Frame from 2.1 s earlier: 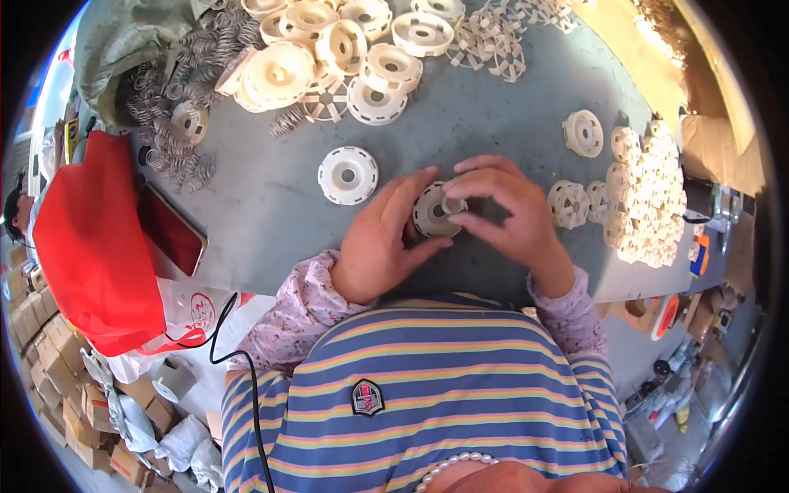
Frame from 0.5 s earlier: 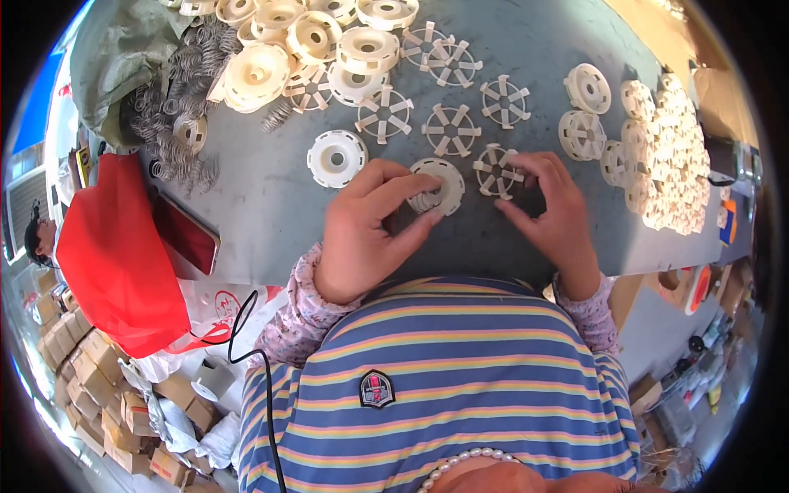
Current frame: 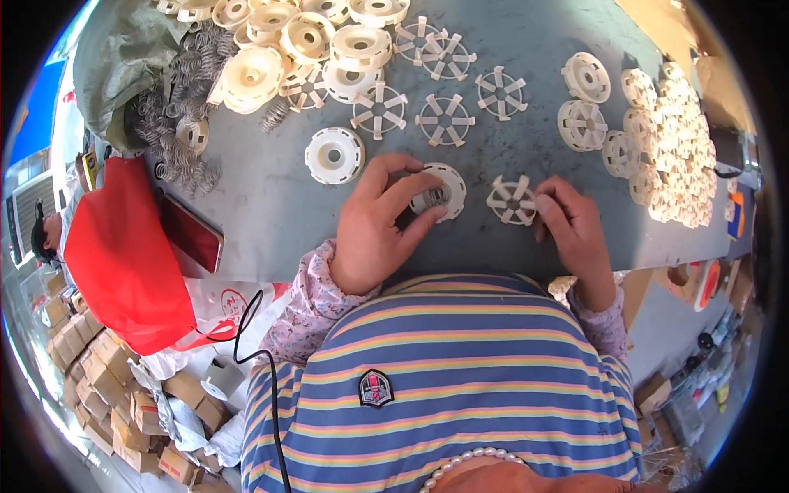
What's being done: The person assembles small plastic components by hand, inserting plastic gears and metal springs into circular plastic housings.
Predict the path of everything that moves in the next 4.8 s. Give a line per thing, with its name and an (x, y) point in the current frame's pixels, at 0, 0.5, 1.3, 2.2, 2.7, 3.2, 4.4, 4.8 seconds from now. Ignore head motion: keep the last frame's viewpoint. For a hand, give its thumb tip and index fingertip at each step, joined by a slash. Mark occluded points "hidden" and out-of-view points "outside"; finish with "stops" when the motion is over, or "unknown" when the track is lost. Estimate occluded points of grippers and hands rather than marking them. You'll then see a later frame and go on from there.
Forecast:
round white plastic housing: (439, 192) (439, 192) (440, 194) (438, 193) (443, 195) (437, 195) (568, 162) (568, 162)
white spoked plastic gear: (512, 200) (520, 184) (521, 218) (513, 189) (517, 191) (473, 202) (568, 161) (568, 161)
white spoked plastic gear: (445, 121) (445, 121) (445, 121) (445, 121) (445, 121) (445, 121) (477, 142) (483, 149)
tangled metal springs: (274, 115) (274, 115) (274, 115) (274, 115) (274, 115) (274, 115) hidden (357, 160)
left hand: (433, 216)/(434, 175) (432, 216)/(434, 185) (423, 210)/(427, 189) (430, 214)/(441, 183) (432, 220)/(441, 187) (427, 218)/(429, 173) (315, 148)/(285, 119) (384, 159)/(367, 130)
right hand: (534, 210)/(534, 202) (522, 224)/(537, 160) (527, 246)/(550, 192) (519, 218)/(528, 161) (525, 218)/(519, 165) (481, 234)/(480, 173) (476, 158)/(471, 127) (485, 139)/(481, 101)

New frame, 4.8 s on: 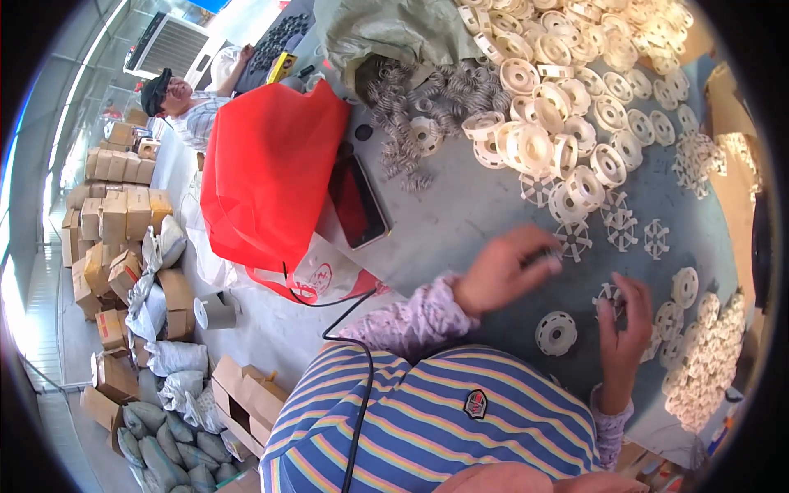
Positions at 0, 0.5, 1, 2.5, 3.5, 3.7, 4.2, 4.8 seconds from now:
round white plastic housing: (556, 333) (556, 333) (556, 333) (556, 333) (565, 322) (566, 321) (566, 318) (622, 312)
white spoked plastic gear: (609, 302) hidden hidden (615, 297) (610, 296) (605, 297) (574, 326) (622, 311)
tangled metal springs: (542, 259) (577, 300) (572, 298) (553, 319) hidden hidden (528, 312) hidden
left hand: (550, 268)/(554, 242) (573, 304)/(578, 287) (573, 271)/(585, 278) (564, 286)/(572, 294) (544, 340)/(573, 306) (546, 336)/(571, 311) (548, 325)/(555, 293) (542, 272)/(550, 230)
right hand: (611, 295)/(625, 271) (580, 311)/(591, 298) (580, 315)/(590, 300) (577, 324)/(583, 315) (599, 317)/(622, 281) (601, 321)/(616, 281) (559, 350)/(587, 307) (596, 331)/(628, 304)

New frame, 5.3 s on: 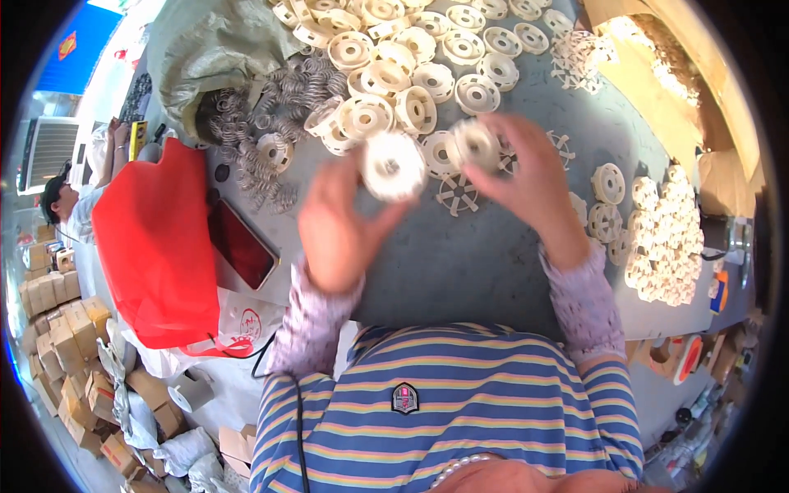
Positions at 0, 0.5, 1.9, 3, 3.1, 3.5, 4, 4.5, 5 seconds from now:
tangled metal springs: hidden hidden hidden (504, 260) (500, 257) (449, 257) (469, 274) hidden hidden
round white plastic housing: (393, 165) (457, 277) stops
round white plastic housing: (473, 145) (492, 239) stops
round white plastic housing: (366, 118) (364, 117) (377, 233) stops
round white plastic housing: (415, 110) (414, 110) (427, 234) stops
round white plastic housing: (440, 153) hidden (446, 174) (449, 190) stops
left hand: (406, 201)/(372, 149) (392, 143)/(341, 104) (330, 226)/(333, 235) (490, 266)/(501, 237) (490, 263)/(502, 237) (442, 248)/(464, 230) (459, 269)/(474, 231) (384, 245)/(413, 216) (321, 234)/(313, 200)
right hand: (468, 175)/(481, 133) (418, 128)/(422, 82) (453, 202)/(457, 159) (517, 275)/(520, 247) (516, 275)/(519, 247) (505, 253)/(505, 245) (480, 279)/(472, 258) (470, 202)/(466, 192) (450, 255)/(439, 230)

